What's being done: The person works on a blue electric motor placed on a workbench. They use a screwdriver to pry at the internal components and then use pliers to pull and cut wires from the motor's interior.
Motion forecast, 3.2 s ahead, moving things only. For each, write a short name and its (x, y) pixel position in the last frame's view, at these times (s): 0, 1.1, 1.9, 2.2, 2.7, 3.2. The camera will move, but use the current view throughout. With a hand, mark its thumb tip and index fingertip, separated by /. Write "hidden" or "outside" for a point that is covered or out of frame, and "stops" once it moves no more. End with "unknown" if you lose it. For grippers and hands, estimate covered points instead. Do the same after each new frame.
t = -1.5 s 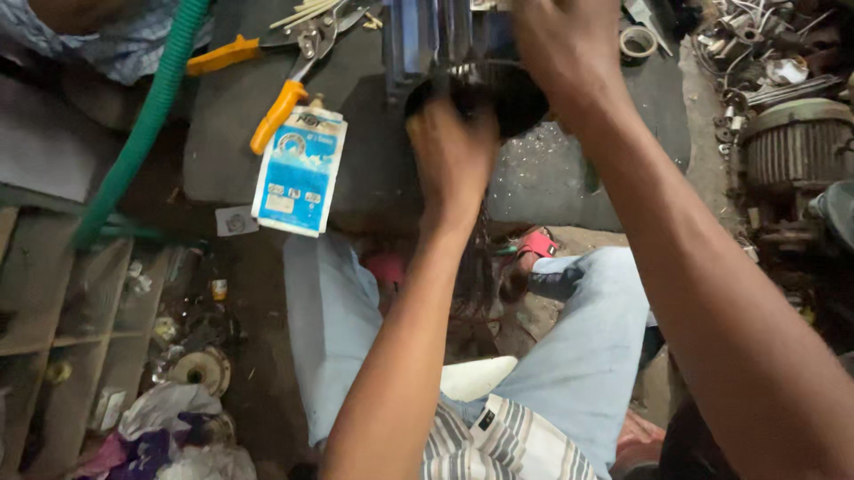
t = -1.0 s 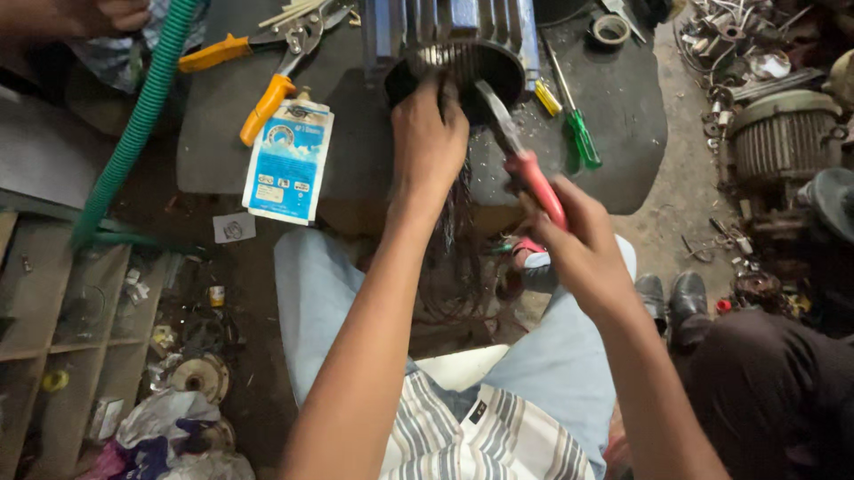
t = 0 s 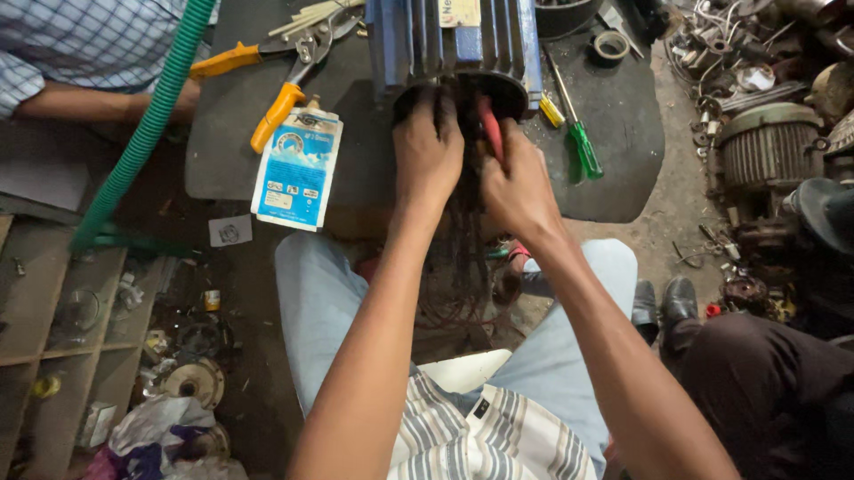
red-handled pliers: (483, 113) (565, 231) (547, 232) (543, 250) (537, 259) (540, 210)
bundle of dark copper wires: (460, 240) (461, 202) (461, 202) (461, 202) (457, 197) (457, 197)
left hand: (446, 97)/(445, 94) (360, 187)/(373, 181) (431, 176)/(435, 129) (416, 161)/(425, 134) (419, 181)/(426, 203) (398, 194)/(408, 209)
right hand: (492, 155)/(499, 129) (565, 286)/(559, 260) (557, 284)/(557, 262) (552, 300)/(548, 283) (552, 313)/(542, 293) (558, 257)/(565, 223)

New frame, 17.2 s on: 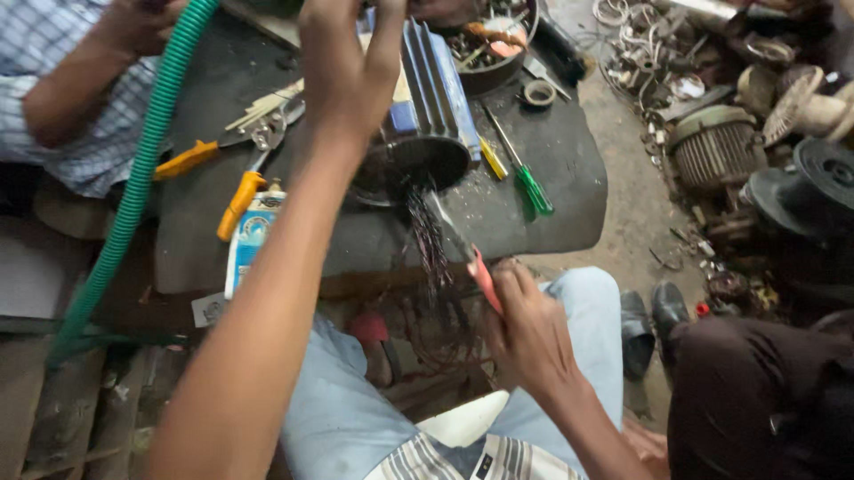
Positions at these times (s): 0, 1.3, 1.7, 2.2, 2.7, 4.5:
red-handled pliers: (474, 264) (488, 352) (488, 358) (491, 371) (528, 352) (478, 170)
bundle of dark copper wires: (427, 243) (423, 240) (424, 245) (425, 250) (425, 248) (450, 255)
right hand: (487, 307)/(490, 281) (514, 399)/(502, 355) (512, 407)/(506, 381) (532, 429)/(527, 383) (551, 404)/(542, 368) (485, 176)/(452, 165)

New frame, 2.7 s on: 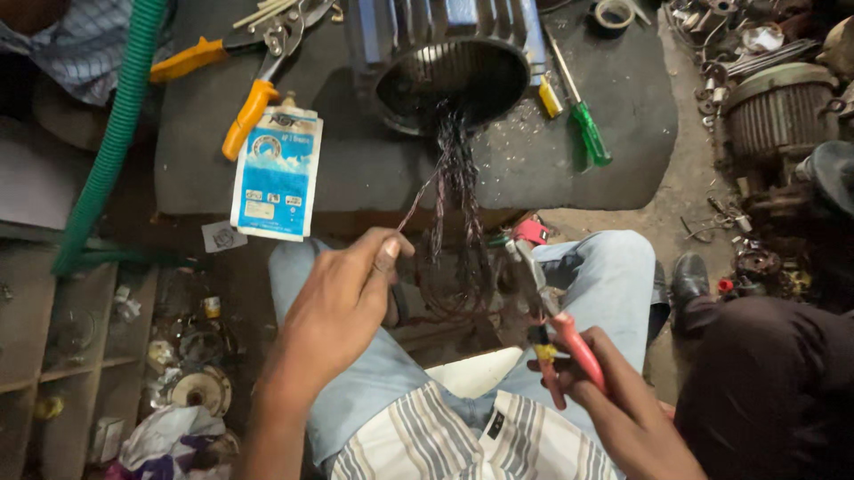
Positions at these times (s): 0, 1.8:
red-handled pliers: (551, 321) (535, 101)
bundle of dark copper wires: (456, 193) (487, 203)
right hand: (570, 379)/(563, 340) (543, 110)/(502, 93)

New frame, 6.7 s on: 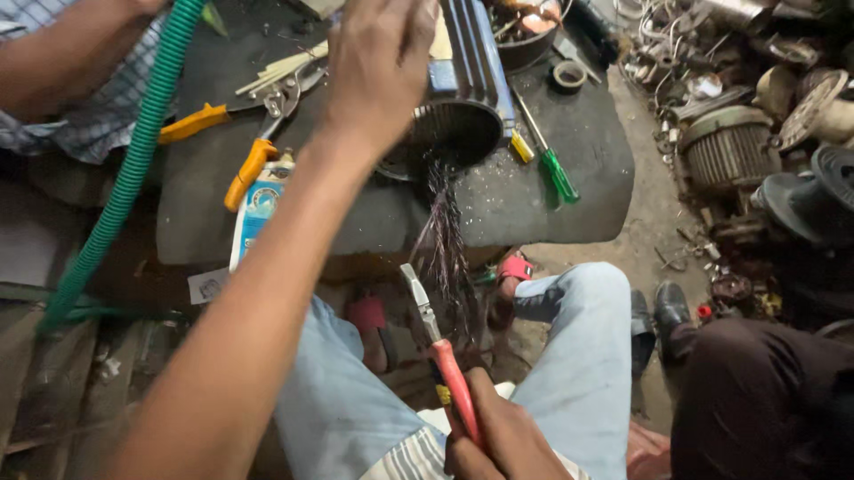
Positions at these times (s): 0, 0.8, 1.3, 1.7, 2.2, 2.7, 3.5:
red-handled pliers: (440, 349) (544, 362) (548, 346) (513, 278) (431, 146) (445, 139) (454, 167)
blue electric motor: hidden (416, 74) (416, 74) (416, 74) (416, 74) (435, 82) (446, 95)
bundle of dark copper wires: (444, 240) (432, 230) (426, 234) (432, 230) (414, 243) (429, 242) (429, 242)
right hand: (473, 437)/(465, 398) (549, 427)/(538, 373) (572, 443)/(548, 371) (541, 353)/(518, 281) (466, 187)/(426, 151) (465, 164)/(440, 146) (475, 228)/(482, 197)

